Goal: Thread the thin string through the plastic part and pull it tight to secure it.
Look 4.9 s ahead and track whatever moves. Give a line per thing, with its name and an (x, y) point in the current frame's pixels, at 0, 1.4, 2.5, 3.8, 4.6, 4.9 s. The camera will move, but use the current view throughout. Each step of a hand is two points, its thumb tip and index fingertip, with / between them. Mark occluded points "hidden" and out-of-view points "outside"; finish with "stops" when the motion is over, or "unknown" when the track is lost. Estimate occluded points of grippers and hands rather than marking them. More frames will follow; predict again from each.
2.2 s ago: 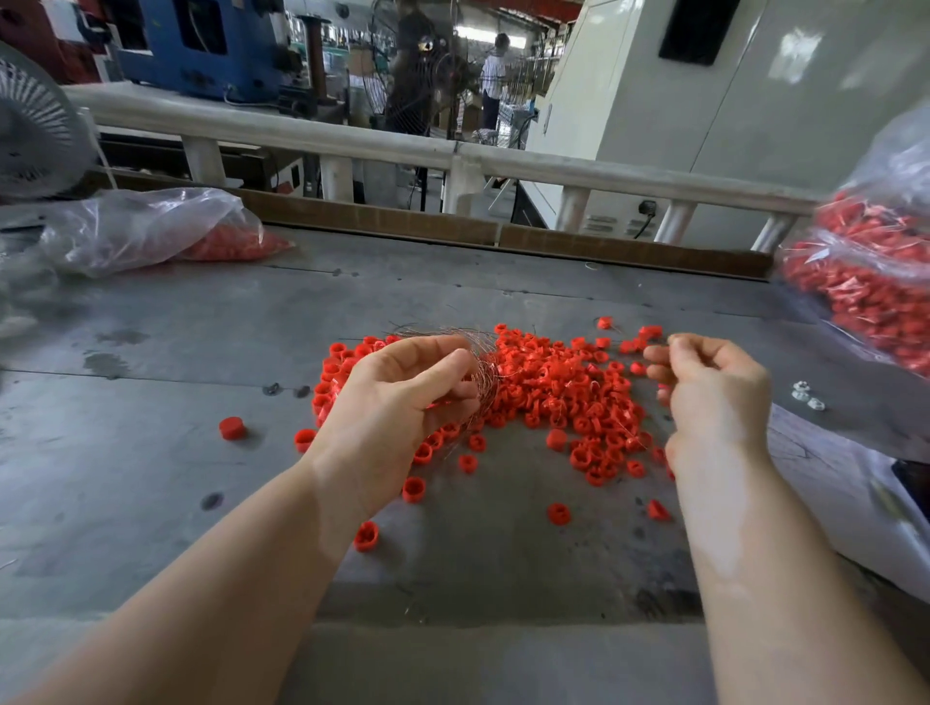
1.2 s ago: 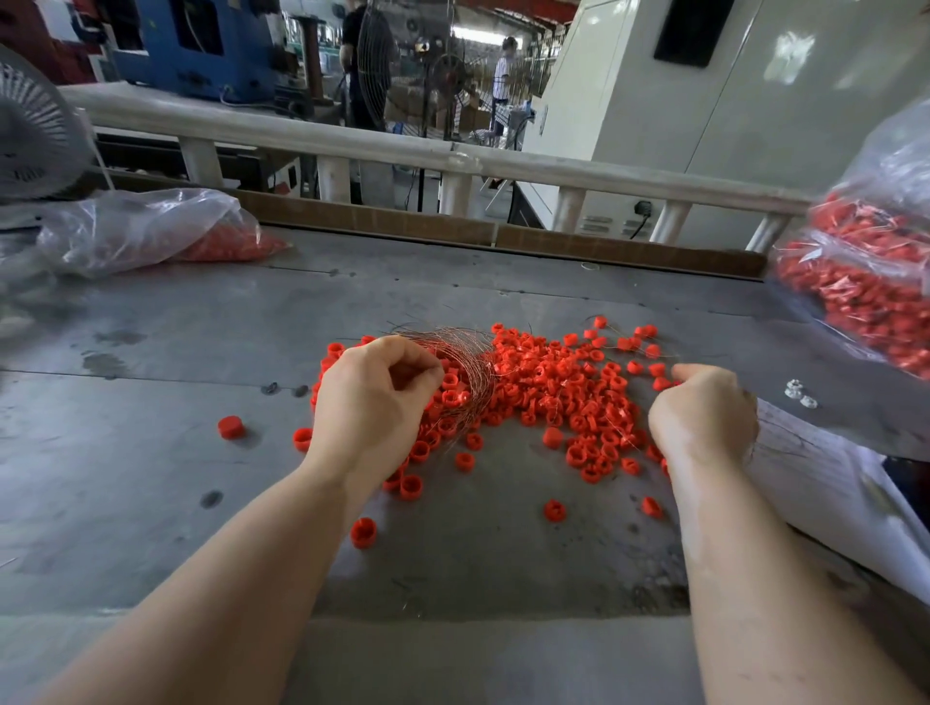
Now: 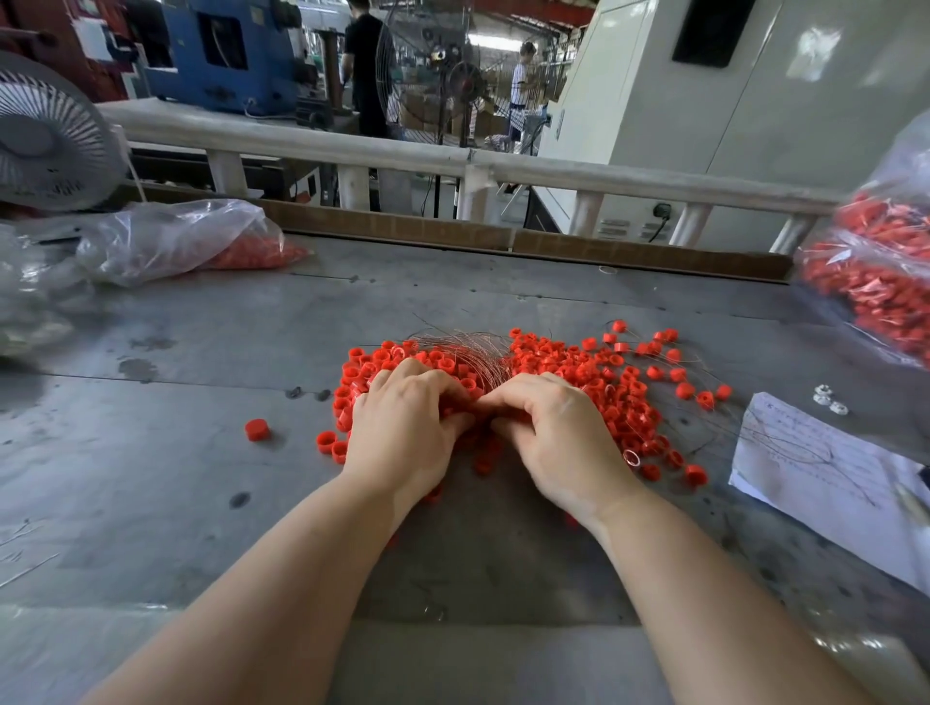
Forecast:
hollow red plastic cap: hidden hidden (345, 270) (487, 359) (481, 349) (475, 349)
thin twisted wire string: hidden hidden hidden (538, 336) (509, 337) (511, 337)
left hand: (472, 401)/(469, 382) (508, 395)/(520, 374) (335, 272)/(353, 262) (502, 377)/(498, 342) (499, 367)/(495, 346) (494, 364)/(498, 329)
right hand: (496, 415)/(467, 404) (510, 352)/(504, 332) (498, 416)/(478, 401) (574, 330)/(558, 322) (527, 348)/(508, 345) (518, 347)/(504, 341)

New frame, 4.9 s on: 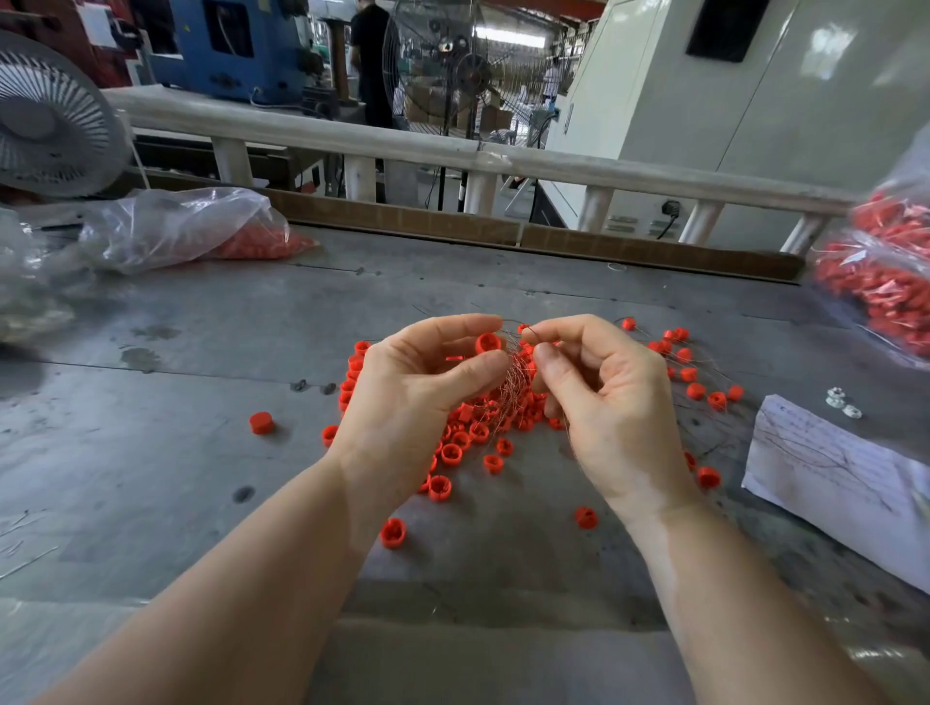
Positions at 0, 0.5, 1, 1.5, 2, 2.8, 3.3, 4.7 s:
hollow red plastic cap: (488, 345) (493, 331) (498, 333) (503, 334) (505, 336) (503, 336) (498, 332) (509, 338)
thin twisted wire string: (525, 333) (525, 342) (528, 341) (524, 349) (528, 349) (528, 351) (523, 351) (543, 394)
left hand: (508, 360)/(512, 324) (488, 350)/(503, 314) (492, 351)/(508, 317) (495, 355)/(514, 317) (494, 358)/(518, 319) (488, 348)/(515, 320) (485, 346)/(507, 315) (497, 351)/(516, 318)
right hand: (531, 343)/(518, 337) (533, 345)/(519, 349) (540, 345)/(525, 349) (531, 354)/(519, 363) (534, 353)/(522, 360) (529, 353)/(520, 358) (525, 354)/(511, 355) (516, 368)/(513, 368)

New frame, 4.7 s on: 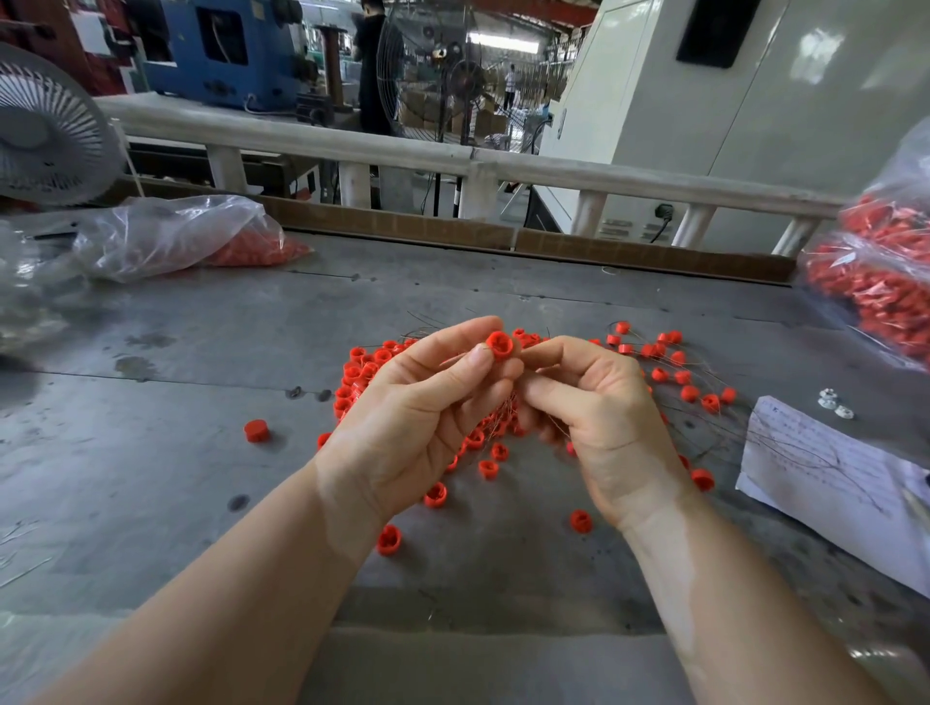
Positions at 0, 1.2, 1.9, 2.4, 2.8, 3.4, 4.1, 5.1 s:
thin twisted wire string: (535, 400) (536, 400) (538, 436) (548, 463) (551, 465) (517, 451) (539, 491) (553, 465)
left hand: (488, 357)/(507, 324) (489, 365)/(516, 327) (485, 355)/(507, 322) (486, 358)/(510, 330) (485, 360)/(508, 333) (478, 357)/(493, 333) stops
right hand: (508, 373)/(505, 374) (511, 365)/(516, 371) (505, 379)/(506, 391) (493, 393)/(495, 401) (487, 398)/(489, 408) (489, 393)/(490, 395) (572, 421)/(562, 418) (507, 399)/(492, 400)

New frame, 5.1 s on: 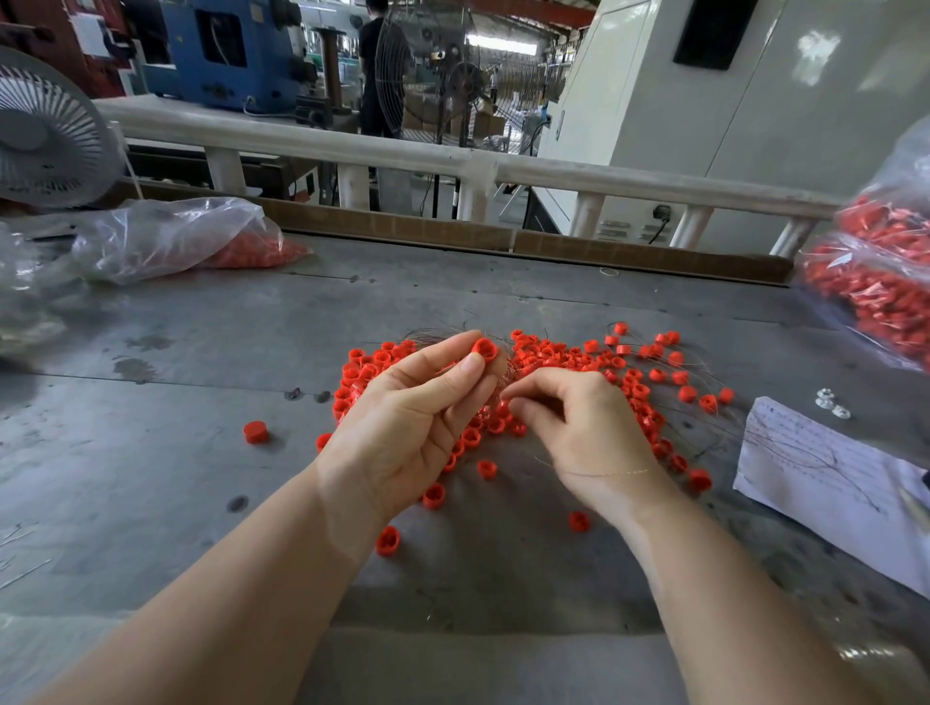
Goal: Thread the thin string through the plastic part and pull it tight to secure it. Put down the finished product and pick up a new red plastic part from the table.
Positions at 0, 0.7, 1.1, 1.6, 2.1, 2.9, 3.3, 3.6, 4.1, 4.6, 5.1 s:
hollow red plastic cap: (485, 349) (487, 350) (494, 355) (501, 362) (503, 365) (500, 371) (500, 369) (499, 366) (485, 350) (495, 355) (502, 358)
thin twisted wire string: (552, 465) (541, 465) (538, 466) (560, 492) (569, 494) (529, 492) (530, 492) (530, 488) (525, 437) (539, 409) (610, 392)
red plastic plug insert: hidden (535, 360) (528, 356) (532, 356) (529, 363) (510, 367) (512, 366) (518, 364) hidden hidden hidden
left hand: (478, 365)/(491, 337) (481, 366)/(497, 339) (488, 371)/(502, 344) (493, 380)/(510, 349) (498, 383)/(512, 351) (498, 383)/(511, 356) (498, 385)/(510, 355) (498, 380)/(508, 354) (483, 364)/(494, 340) (488, 369)/(506, 347) (485, 366)/(515, 344)
right hand: (506, 400)/(491, 400) (543, 354)/(530, 346) (531, 359)/(529, 340) (539, 363)/(529, 340) (532, 372)/(530, 349) (507, 368)/(509, 357) (500, 374)/(503, 354) (510, 363)/(521, 359) (504, 368)/(505, 358) (500, 374)/(496, 380) (519, 380)/(504, 381)

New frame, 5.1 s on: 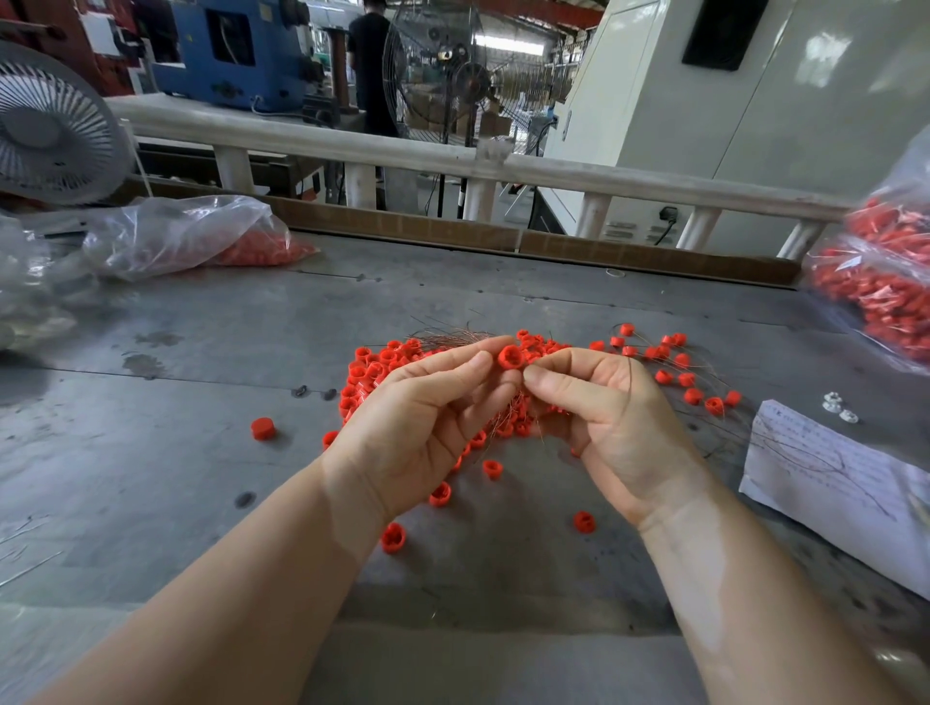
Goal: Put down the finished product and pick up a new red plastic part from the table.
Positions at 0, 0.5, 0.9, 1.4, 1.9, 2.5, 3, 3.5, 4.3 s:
thin twisted wire string: (618, 392) (624, 400) (631, 404) (627, 421) (601, 442) (567, 465) (560, 459) (549, 449) (557, 491)
left hand: (493, 366)/(523, 343) (499, 385)/(531, 355) (497, 378)/(531, 356) (503, 384)/(533, 355) (507, 384)/(537, 350) (503, 368)/(530, 347) (502, 363)/(534, 338) (498, 364)/(522, 346) (504, 371)/(525, 354)
right hand: (527, 379)/(512, 380) (524, 387)/(520, 391) (521, 391)/(519, 394) (528, 389)/(520, 393) (527, 385)/(517, 393) (527, 375)/(516, 376) (520, 377)/(508, 390) (521, 377)/(514, 379) (541, 369)/(542, 338)

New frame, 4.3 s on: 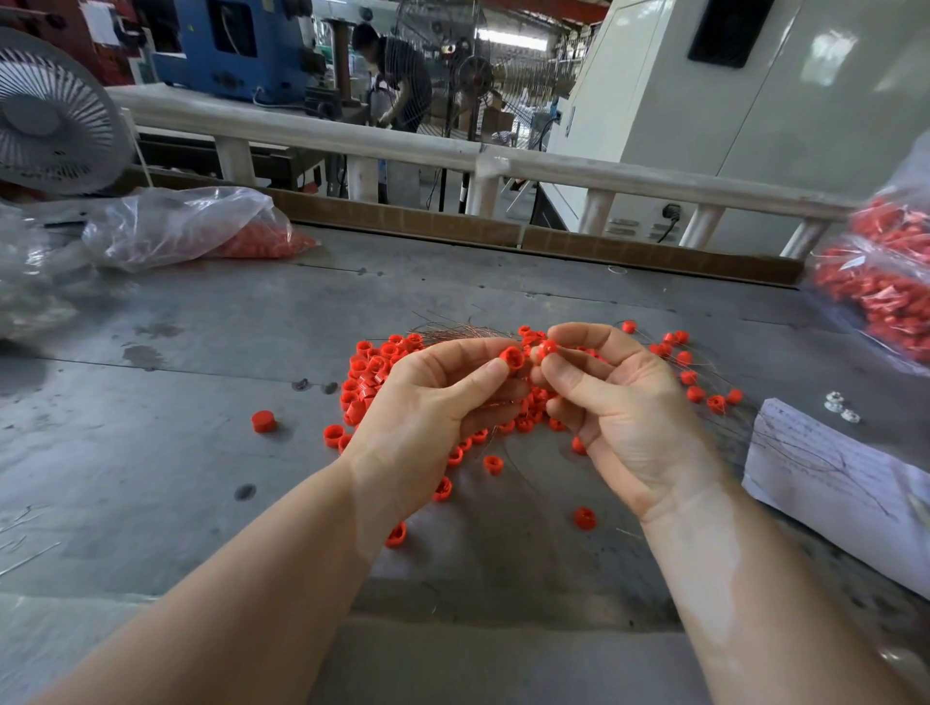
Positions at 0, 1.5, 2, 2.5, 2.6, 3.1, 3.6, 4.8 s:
thin twisted wire string: (559, 487) (526, 486) (524, 485) (506, 491) (503, 491) (490, 493) (483, 492) (499, 498)
red plastic plug insert: (543, 352) (522, 347) stops
right hand: (545, 364)/(546, 333) (521, 346)/(524, 343) (520, 352)/(521, 347) (526, 356)/(522, 354) (527, 356)/(522, 356) (528, 359)/(520, 360) (525, 357)/(523, 360) (525, 356)/(517, 351)

